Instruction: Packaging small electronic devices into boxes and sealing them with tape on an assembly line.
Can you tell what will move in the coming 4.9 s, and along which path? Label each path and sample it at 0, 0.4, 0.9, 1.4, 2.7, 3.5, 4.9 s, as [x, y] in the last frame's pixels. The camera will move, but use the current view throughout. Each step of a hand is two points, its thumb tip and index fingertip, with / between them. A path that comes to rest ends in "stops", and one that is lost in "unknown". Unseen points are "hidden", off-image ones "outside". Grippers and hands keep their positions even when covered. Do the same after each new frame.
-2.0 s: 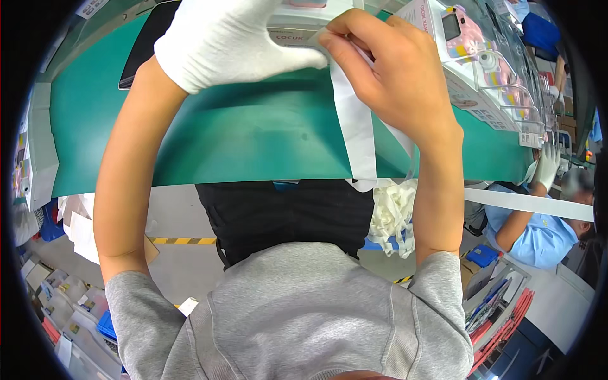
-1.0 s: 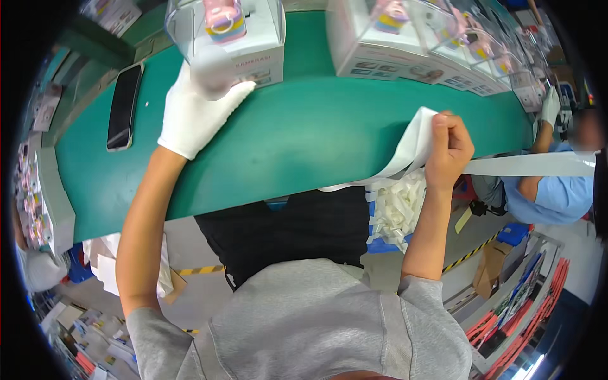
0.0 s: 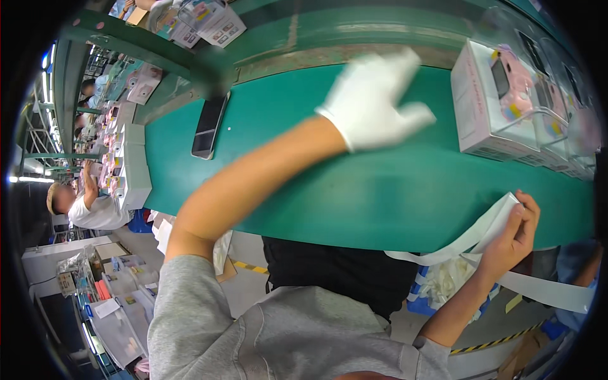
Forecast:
long white sticker backing strip: [494, 223] [495, 225] [494, 219] [346, 272] [318, 279] [325, 204] [390, 228]
toy camera box with clear lid: [217, 21] [222, 16] [255, 37] [257, 140] [257, 140] [257, 140] [289, 112]
left hand: [419, 110]/[402, 65] [232, 25]/[213, 19] [252, 31]/[249, 33] [324, 261]/[327, 240] [314, 281]/[308, 274] [273, 154]/[180, 120] [296, 135]/[237, 96]
right hand: [518, 206]/[510, 209] [521, 209]/[513, 211] [521, 199]/[513, 204] [347, 270]/[358, 271] [318, 284]/[329, 273] [324, 178]/[330, 175] [395, 203]/[398, 208]

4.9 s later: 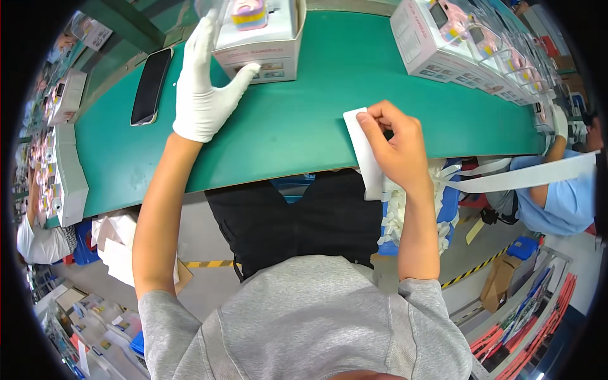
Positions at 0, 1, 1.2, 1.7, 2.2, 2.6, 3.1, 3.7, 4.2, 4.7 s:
long white sticker backing strip: [363, 142] [378, 132] [377, 134] [352, 171] [328, 274] [318, 288] [309, 236] [373, 134] [374, 141] [379, 138]
toy camera box with clear lid: [258, 40] [388, 38] [394, 37] [394, 29] stops
left hand: [259, 66]/[219, 14] [377, 35]/[352, 22] [384, 34]/[361, 25] [342, 184]/[347, 156] [320, 269]/[318, 272] [318, 282]/[310, 284] [298, 237]/[290, 235] [223, 125]/[222, 112] outside outside
right hand: [363, 116]/[366, 122] [382, 118]/[383, 123] [381, 118]/[381, 124] [357, 163]/[367, 169] [325, 279]/[340, 270] [308, 304]/[336, 284] [311, 251]/[315, 219] [372, 106]/[379, 107] [379, 123]/[388, 123] [389, 130]/[394, 123]

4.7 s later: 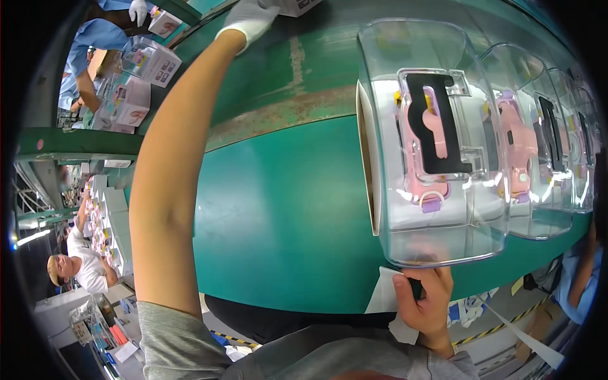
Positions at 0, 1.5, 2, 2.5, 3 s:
long white sticker backing strip: [385, 290] [290, 316] [281, 314] [283, 311] [299, 315]
toy camera box with clear lid: [293, 6] [252, 257] [235, 283] [242, 269] [246, 272]
left hand: [278, 5]/outside [212, 242]/[207, 232] [258, 282]/[168, 258] [247, 246]/[176, 286] [253, 239]/[168, 276]
right hand: [399, 278]/[405, 273] [270, 293]/[271, 291] [272, 296]/[270, 301] [268, 290]/[272, 298] [291, 299]/[292, 304]

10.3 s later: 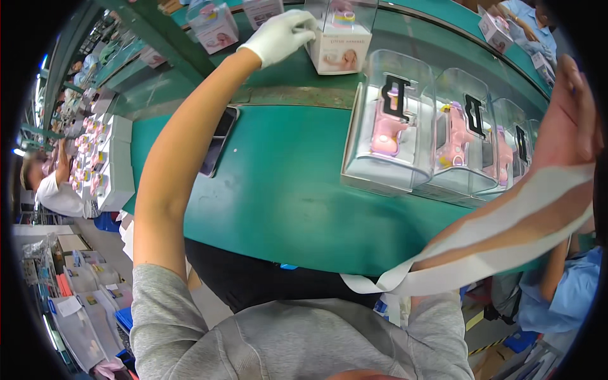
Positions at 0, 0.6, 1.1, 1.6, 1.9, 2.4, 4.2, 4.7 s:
long white sticker backing strip: [546, 190] [215, 290] [254, 307] [280, 315] [282, 311] [282, 312] [327, 246] [330, 228]
toy camera box with clear lid: [340, 40] [240, 174] [207, 245] [207, 245] [207, 245] [207, 245] [257, 202] [250, 211]
left hand: [309, 37]/[310, 29] [222, 202]/[217, 191] [255, 308]/[243, 301] [289, 319]/[279, 314] [294, 316]/[285, 310] [279, 313]/[274, 303] [281, 186]/[219, 151] [267, 186]/[189, 192]

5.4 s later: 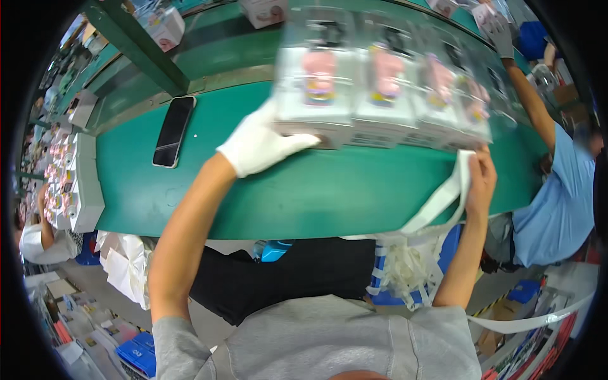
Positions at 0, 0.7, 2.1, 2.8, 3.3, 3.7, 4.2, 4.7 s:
long white sticker backing strip: [461, 176] [488, 208] [331, 278] [321, 283] [319, 271] [317, 256] [343, 171] [339, 167]
toy camera box with clear lid: [439, 100] [508, 126] hidden hidden hidden hidden hidden hidden
toy camera box with clear lid: [385, 90] [475, 116] stops
toy camera box with clear lid: [316, 90] [409, 102] stops
toy camera box with clear lid: [264, 11] [285, 2] [294, 140] [294, 140] [294, 140] [294, 140] [298, 127] [300, 131]
toy camera box with clear lid: [351, 95] [455, 113] stops
left hand: [312, 143]/[303, 102] [268, 17]/outside [312, 273]/[314, 269] [320, 288]/[312, 282] [321, 278]/[309, 274] [314, 259]/[304, 259] [312, 140]/[246, 57] [316, 133]/[269, 69]
right hand: [472, 157]/[467, 157] [507, 196]/[504, 187] [331, 272]/[338, 253] [296, 296]/[332, 282] [306, 272]/[314, 266] [313, 264]/[324, 250] [333, 145]/[337, 139] [315, 135]/[329, 132]

